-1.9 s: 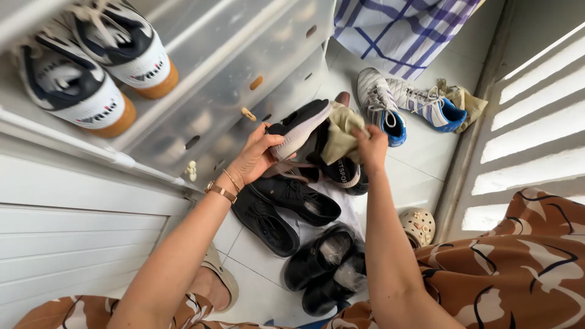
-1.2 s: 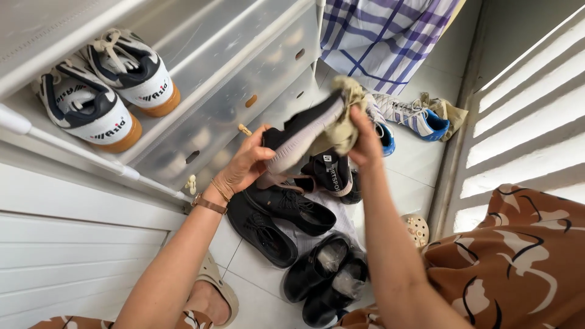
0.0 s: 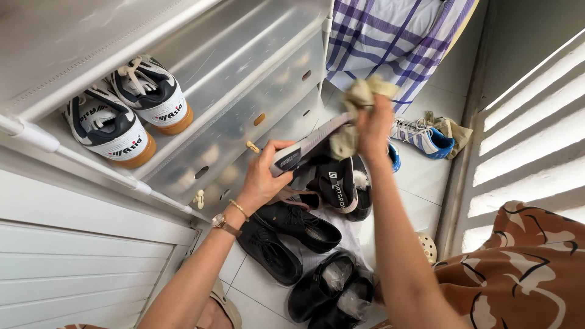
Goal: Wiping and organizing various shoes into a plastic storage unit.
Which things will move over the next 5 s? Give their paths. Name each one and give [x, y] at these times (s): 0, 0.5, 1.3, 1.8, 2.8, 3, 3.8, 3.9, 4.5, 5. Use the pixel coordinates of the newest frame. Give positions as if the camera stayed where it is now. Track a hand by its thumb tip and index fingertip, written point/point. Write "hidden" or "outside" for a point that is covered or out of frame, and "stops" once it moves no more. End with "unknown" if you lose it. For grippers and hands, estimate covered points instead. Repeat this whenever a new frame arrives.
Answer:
black slip-on sneaker with pale sole: [313, 143] [300, 140] [289, 128] [296, 95] [412, 144] [334, 88] [222, 65] [198, 72] [208, 83] [212, 84]
black slip-on sneaker with pale sole: [337, 183] [337, 183] [333, 178] [396, 114] [363, 152] [480, 153] [361, 127] [343, 130] [262, 34] [242, 50]
khaki wiping cloth: [358, 111] [339, 93] [381, 169] stops
left hand: [291, 171]/[288, 146] [291, 162]/[285, 138] [275, 151]/[265, 141] [300, 130]/[280, 110] [372, 160]/[384, 130] [328, 117]/[317, 95] [227, 83]/[209, 83] [206, 82]/[184, 87] [251, 139]/[214, 110] [248, 144]/[219, 111]
right hand: [353, 103]/[366, 83] [338, 116]/[345, 103] [342, 186]/[358, 182] [376, 133]/[393, 128] [363, 165]/[375, 157] [437, 156]/[451, 152] [378, 139]/[380, 129] [361, 139]/[363, 129] [273, 12]/[272, 3] [234, 66]/[249, 30]

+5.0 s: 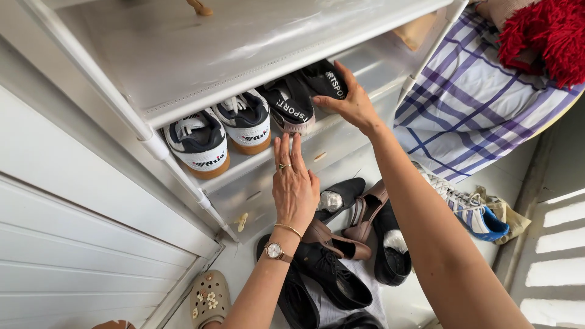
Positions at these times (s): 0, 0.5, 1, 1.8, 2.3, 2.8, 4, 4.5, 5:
black slip-on sneaker with pale sole: [291, 105] [291, 105] [286, 101] [293, 100] [292, 121] stops
black slip-on sneaker with pale sole: [326, 82] [319, 84] [324, 83] [318, 85] [327, 105] stops
khaki wiping cloth: [446, 238] [446, 238] [446, 238] [446, 238] [446, 238] [411, 237] outside [553, 305] [550, 238]
brown slingback sandal: [336, 242] [336, 242] [336, 242] [336, 242] [336, 242] [336, 242] [408, 187] [407, 175] [369, 177]
left hand: [308, 171]/[293, 134] [306, 171]/[293, 138] [305, 162]/[294, 139] [294, 126]/[298, 109] [342, 236]/[335, 223] [326, 198]/[329, 199] [382, 212]/[373, 195] [378, 186]/[412, 183] [334, 171]/[383, 162]
right hand: [315, 96]/[336, 65] [307, 96]/[328, 71] [287, 125]/[299, 99] [314, 104]/[325, 73] [413, 144]/[411, 146] [397, 233]/[407, 223] [477, 173]/[466, 181] [461, 179]/[449, 189] [472, 154]/[476, 153]

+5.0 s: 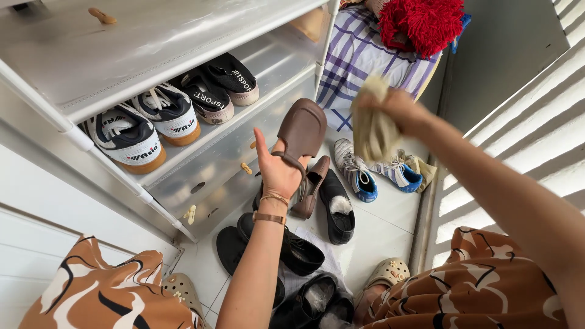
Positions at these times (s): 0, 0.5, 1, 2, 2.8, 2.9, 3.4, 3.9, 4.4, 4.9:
khaki wiping cloth: [374, 123] [299, 121] [357, 109] [307, 143] [328, 179] [334, 166] [369, 148] [356, 147] [335, 138] [373, 156]
brown slingback sandal: [296, 142] [282, 169] [299, 162] [284, 164] [303, 150] [311, 142] [360, 138] [322, 134] [318, 129] [326, 124]
left hand: [252, 131]/[297, 121] [271, 133]/[305, 124] [297, 149]/[306, 142] [266, 140]/[287, 134] [302, 138]/[310, 132] [310, 157]/[315, 158] [320, 155]/[311, 135] [302, 145]/[306, 149] [277, 148]/[298, 155] [275, 143]/[304, 153]
right hand: [361, 101]/[368, 102] [314, 128]/[313, 113] [361, 113]/[362, 99] [304, 152]/[304, 136] [314, 156]/[308, 150] [321, 148]/[317, 144] [378, 136]/[362, 129] [356, 129]/[342, 129] [310, 142]/[315, 133] [380, 147]/[382, 146]

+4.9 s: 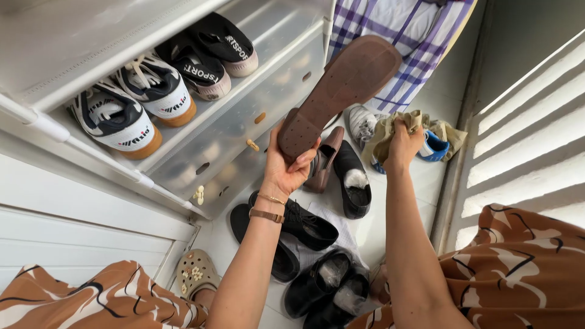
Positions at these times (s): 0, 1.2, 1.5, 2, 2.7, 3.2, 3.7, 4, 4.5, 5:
khaki wiping cloth: [391, 133] [361, 159] [343, 154] [349, 134] [353, 129] [371, 116] [373, 119] [410, 97] [385, 112] [386, 109]
brown slingback sandal: [336, 94] [317, 205] stops
brown slingback sandal: [324, 160] [313, 150] [324, 112] [333, 108] [341, 101] [307, 111] [318, 137] [323, 130] [300, 131] [305, 143]
left hand: [279, 118]/[312, 128] [306, 141]/[303, 147] [275, 126]/[286, 124] [276, 132]/[284, 127] [325, 156]/[289, 105] [283, 129]/[290, 130] [265, 145]/[283, 151] [259, 134]/[289, 147] [248, 142]/[278, 149] [258, 147]/[273, 148]
right hand: [403, 118]/[405, 117] [360, 142]/[360, 144] [356, 118]/[339, 130] [363, 101]/[350, 101] [369, 97]/[358, 97] [405, 88]/[391, 86] [380, 116]/[387, 103] [411, 91]/[419, 82] [397, 105]/[409, 103] [391, 98]/[390, 90]

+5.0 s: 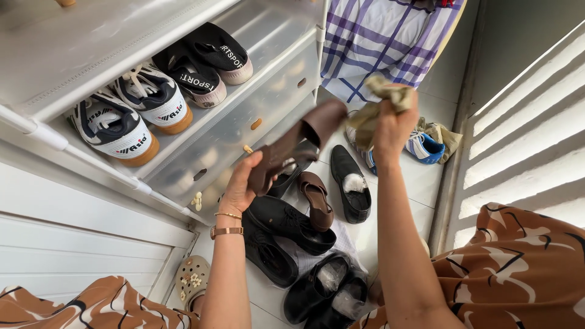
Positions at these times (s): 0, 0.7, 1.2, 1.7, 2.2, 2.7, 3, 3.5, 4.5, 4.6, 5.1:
khaki wiping cloth: [377, 110] [305, 151] [322, 136] [317, 168] [335, 141] [260, 151] [297, 141] [333, 159] [331, 158] [327, 152] [307, 132]
brown slingback sandal: [297, 144] [278, 138] [287, 140] [284, 129] [284, 151] [279, 120] [287, 142] [302, 144] [307, 145] [300, 146] [278, 133]
left hand: [255, 152]/[270, 152] [253, 135]/[276, 140] [266, 135]/[296, 145] [263, 128]/[287, 127] [272, 132]/[279, 133] [231, 132]/[259, 130] [239, 140]/[268, 143] [245, 152]/[258, 159] [266, 129]/[307, 136] [271, 131]/[306, 133] [276, 130]/[286, 120]
right hand: [381, 100]/[379, 92] [294, 163]/[286, 153] [312, 122]/[310, 116] [315, 124]/[306, 117] [346, 101]/[346, 98] [254, 165]/[257, 155] [297, 142]/[299, 132] [364, 122]/[346, 122] [354, 115]/[333, 108] [341, 115]/[322, 104] [291, 131]/[299, 119]

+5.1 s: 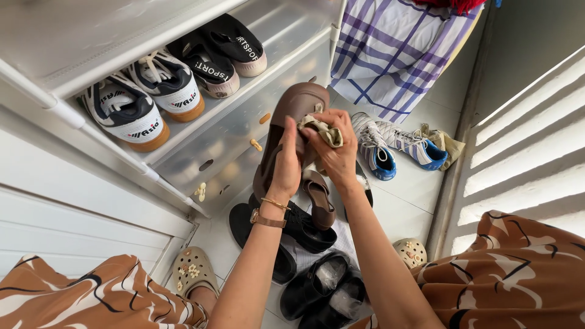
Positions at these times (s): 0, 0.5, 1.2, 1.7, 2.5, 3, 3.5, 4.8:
khaki wiping cloth: [323, 130] [293, 144] [320, 157] [299, 152] [328, 163] [323, 168] [328, 181] [337, 149]
brown slingback sandal: [291, 130] [282, 130] [269, 146] [244, 145] [270, 160] [270, 151] [256, 143] [280, 150]
left hand: [291, 126]/[299, 118] [262, 129]/[292, 126] [305, 142]/[297, 137] [258, 135]/[247, 129] [293, 151]/[287, 145] [292, 157]/[290, 136] [274, 127]/[280, 133] [309, 150]/[302, 134]
right hand: [307, 128]/[316, 117] [290, 139]/[295, 130] [325, 122]/[321, 122] [352, 125]/[345, 128] [358, 111]/[351, 110] [310, 132]/[294, 112] [312, 133]/[293, 130] [338, 113]/[336, 111]

